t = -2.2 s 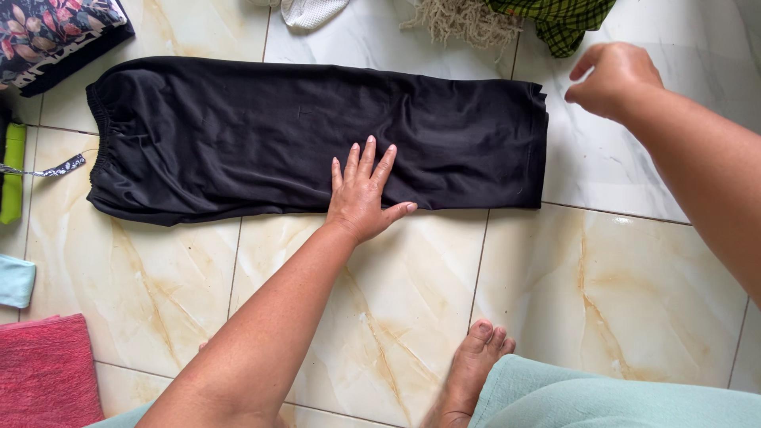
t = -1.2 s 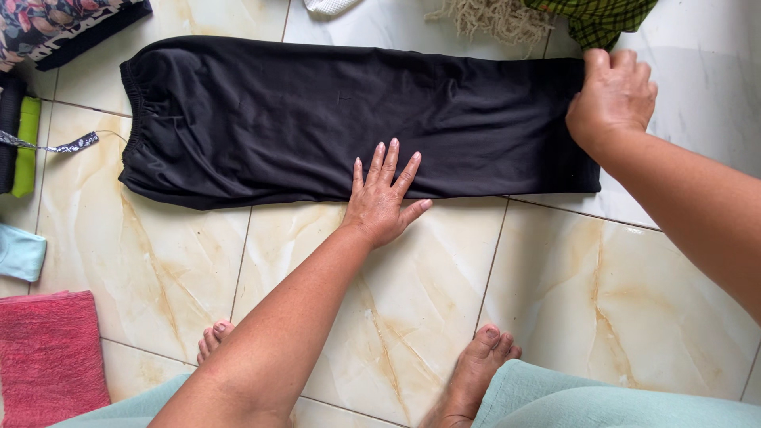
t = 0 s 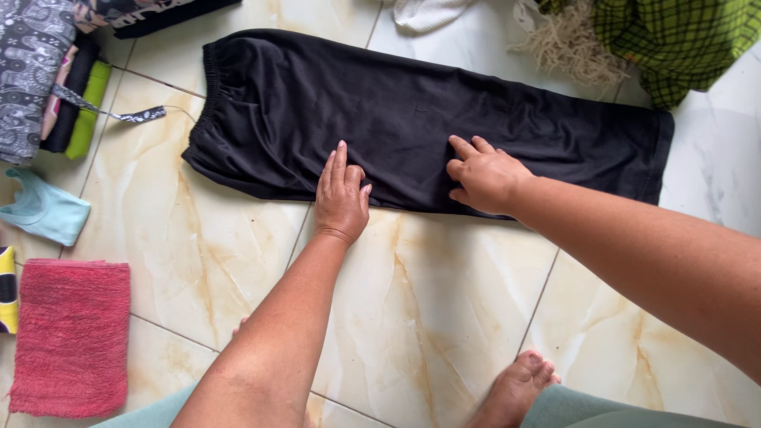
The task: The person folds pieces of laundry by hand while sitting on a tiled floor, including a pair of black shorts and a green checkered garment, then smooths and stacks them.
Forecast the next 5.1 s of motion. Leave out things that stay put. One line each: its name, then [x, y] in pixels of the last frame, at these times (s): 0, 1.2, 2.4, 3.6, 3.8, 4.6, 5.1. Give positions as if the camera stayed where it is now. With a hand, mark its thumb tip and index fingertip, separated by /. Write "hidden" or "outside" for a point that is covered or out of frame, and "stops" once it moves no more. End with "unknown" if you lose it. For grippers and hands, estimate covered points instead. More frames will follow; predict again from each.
left hand: [369, 184]/[365, 179] [377, 183]/[370, 182] [383, 187]/[377, 187] [395, 192]/[390, 190] [386, 185]/[385, 188] [445, 173]/[421, 131] [542, 227]/[540, 176]
right hand: [455, 198]/[458, 177] [475, 183]/[467, 175] [482, 184]/[473, 177] [483, 185]/[476, 177] [484, 187]/[479, 177] [530, 207]/[531, 159] [619, 182]/[687, 139]

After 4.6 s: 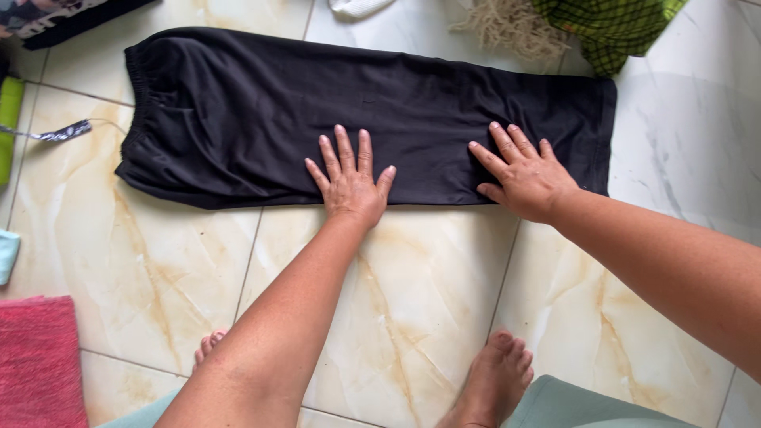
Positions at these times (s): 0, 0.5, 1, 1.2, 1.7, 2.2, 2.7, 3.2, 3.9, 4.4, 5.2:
black shorts: [363, 124] [347, 121] [339, 127] [307, 131] [273, 132] [258, 132] [236, 124] [231, 122] [272, 116] [275, 109] [269, 116]
left hand: [393, 167]/[364, 130] [492, 206]/[483, 158] [483, 132]/[480, 142] [376, 89]/[419, 114] [342, 139]/[344, 130] [224, 120]/[224, 92] [105, 120]/[70, 92] [283, 154]/[241, 126] [327, 174]/[291, 139] [328, 182]/[287, 147] [300, 144]/[266, 114]
right hand: [478, 189]/[472, 143] [555, 154]/[607, 107] [532, 129]/[559, 97] [454, 119]/[463, 85] [356, 138]/[352, 128] [279, 113]/[268, 94] [211, 112]/[194, 87] [306, 156]/[295, 101] [338, 193]/[353, 169] [313, 182]/[298, 142] [293, 132]/[287, 92]

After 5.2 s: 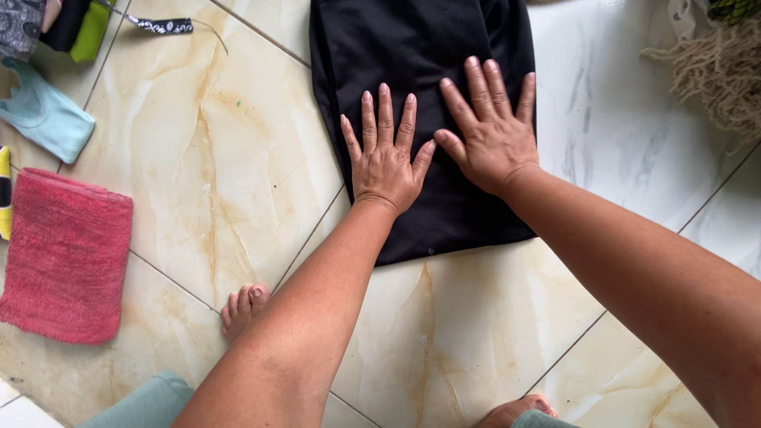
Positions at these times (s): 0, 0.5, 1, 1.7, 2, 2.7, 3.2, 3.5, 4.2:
black shorts: [426, 107] [426, 107] [429, 116] [453, 205] [462, 184] [447, 131] [447, 131] [439, 144] [486, 157]
left hand: [432, 144]/[409, 95] [439, 208]/[430, 155] [422, 252]/[438, 213] [415, 247]/[434, 239] [386, 168]/[405, 140] [453, 120]/[439, 71] [402, 113]/[367, 71] [390, 130]/[332, 108] [417, 142]/[419, 149]
right hand: [436, 133]/[446, 81] [447, 219]/[436, 161] [504, 236]/[469, 197] [498, 296]/[492, 262] [538, 184]/[533, 151] [451, 126]/[462, 79] [460, 136]/[481, 83] [472, 144]/[506, 88] [544, 123]/[546, 126]

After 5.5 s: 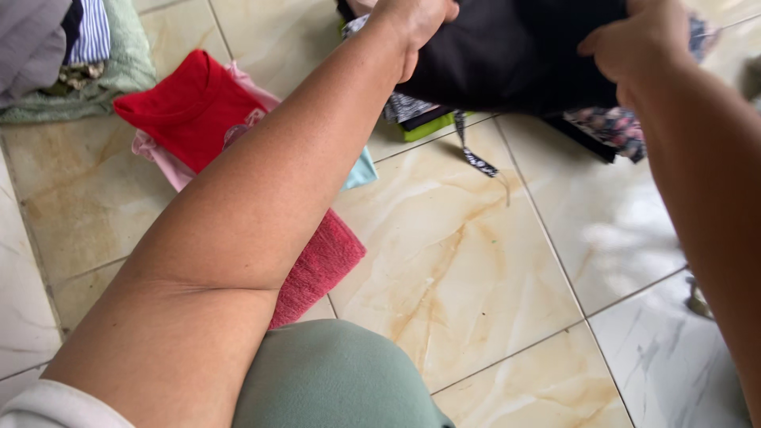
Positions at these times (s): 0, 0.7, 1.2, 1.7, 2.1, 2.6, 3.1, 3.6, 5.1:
black shorts: [517, 50] [472, 57] [478, 42] [458, 61] stops
left hand: [462, 8]/[439, 7] [417, 0]/[405, 13] outside/[427, 14] unknown
right hand: [592, 45]/[599, 28] [527, 16]/[559, 9] unknown

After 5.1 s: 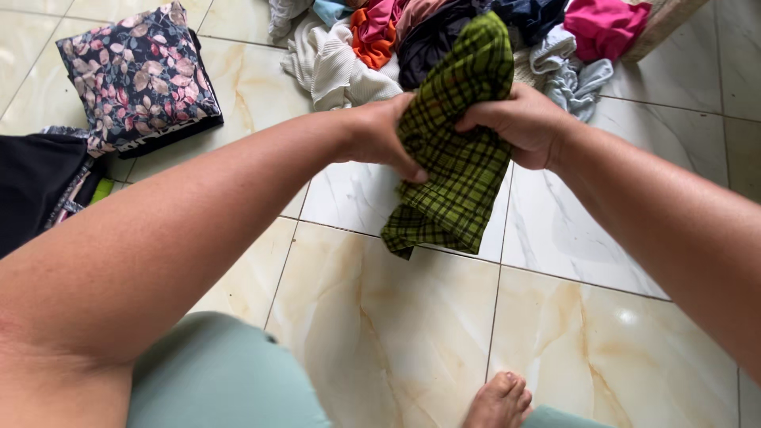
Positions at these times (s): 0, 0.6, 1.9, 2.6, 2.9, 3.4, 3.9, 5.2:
green checkered garment: [454, 143] [442, 146] [424, 201] [437, 185] [449, 208] [451, 212] [462, 212] [464, 212]
left hand: [422, 178]/[421, 108] [396, 115]/[393, 101] [353, 162]/[327, 114] [345, 239]/[350, 214] [345, 251]/[341, 233] [335, 238]/[342, 204] [358, 252]/[373, 208] [315, 234]/[323, 210]
right hand: [461, 127]/[447, 109] [487, 158]/[481, 120] [468, 152]/[500, 118] [419, 252]/[428, 209] [459, 253]/[465, 229] [350, 246]/[353, 199] [359, 239]/[361, 201] [474, 241]/[463, 209]

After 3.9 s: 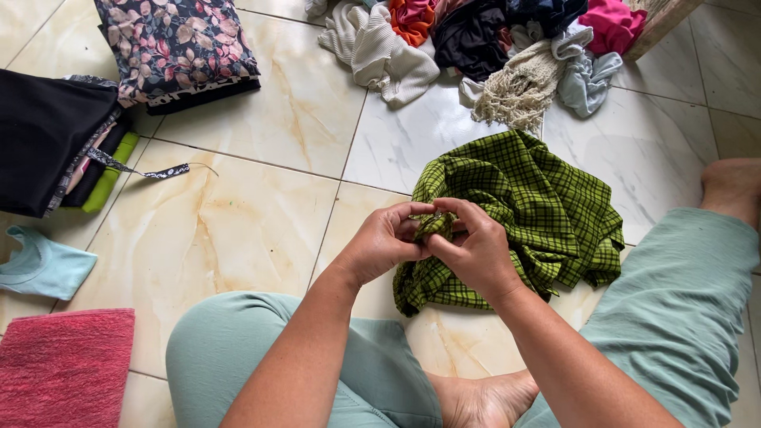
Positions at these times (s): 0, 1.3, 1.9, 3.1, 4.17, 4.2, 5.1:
green checkered garment: [514, 220] [520, 229] [538, 184] [501, 185] [457, 237] [461, 232] [532, 196]
left hand: [426, 250]/[438, 211] [376, 233]/[383, 211] [394, 125]/[397, 79] [451, 133]/[441, 95] [409, 218]/[410, 184] [406, 192]/[407, 163] [460, 144]/[457, 107]
right hand: [432, 237]/[434, 202] [539, 243]/[535, 212] [647, 137]/[661, 118] [609, 172]/[633, 120] [539, 217]/[539, 191] [549, 196]/[552, 174] [632, 108]/[617, 96]

